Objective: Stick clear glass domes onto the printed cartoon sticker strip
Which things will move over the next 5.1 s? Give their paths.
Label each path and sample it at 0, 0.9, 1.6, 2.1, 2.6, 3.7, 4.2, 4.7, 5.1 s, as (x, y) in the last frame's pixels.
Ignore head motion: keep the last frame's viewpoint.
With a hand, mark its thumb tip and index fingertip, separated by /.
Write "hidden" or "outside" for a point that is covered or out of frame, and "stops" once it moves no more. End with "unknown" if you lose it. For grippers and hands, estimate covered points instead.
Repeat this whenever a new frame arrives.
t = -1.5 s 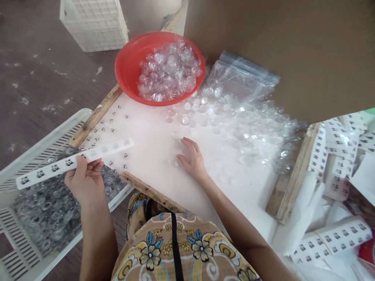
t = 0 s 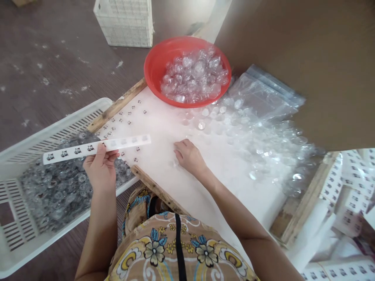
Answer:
white cartoon sticker strip: (97, 148) (98, 149) (104, 148) (106, 148) (109, 146) (109, 148) stops
left hand: (103, 144)/(106, 145) (104, 144)/(106, 145) (111, 145)/(114, 147) (112, 144)/(113, 146) (114, 143)/(117, 146) (115, 145)/(118, 145) stops
right hand: (178, 152)/(174, 146) (171, 161)/(167, 157) (183, 162)/(179, 159) (187, 157)/(186, 162) (186, 172)/(187, 161) (173, 177)/(170, 173) (200, 179)/(196, 175) (195, 156)/(194, 149) (195, 159)/(194, 154)

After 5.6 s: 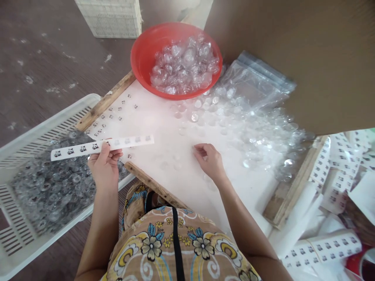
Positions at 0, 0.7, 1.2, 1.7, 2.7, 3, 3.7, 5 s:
right hand: (196, 152)/(196, 148) (200, 156)/(197, 153) (195, 152)/(191, 149) (185, 137)/(181, 136) (198, 141)/(196, 138) (190, 141)/(185, 138) (185, 140)/(178, 135) (185, 144)/(182, 139)

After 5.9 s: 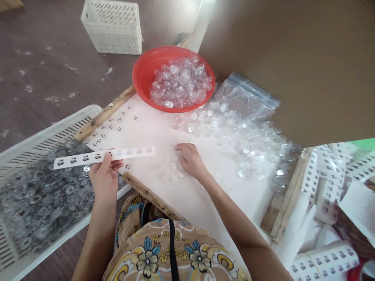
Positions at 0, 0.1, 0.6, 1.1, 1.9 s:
right hand: (184, 155)/(176, 149) (188, 149)/(182, 142) (193, 143)/(189, 139) (184, 142)/(178, 135) (169, 145)/(163, 137)

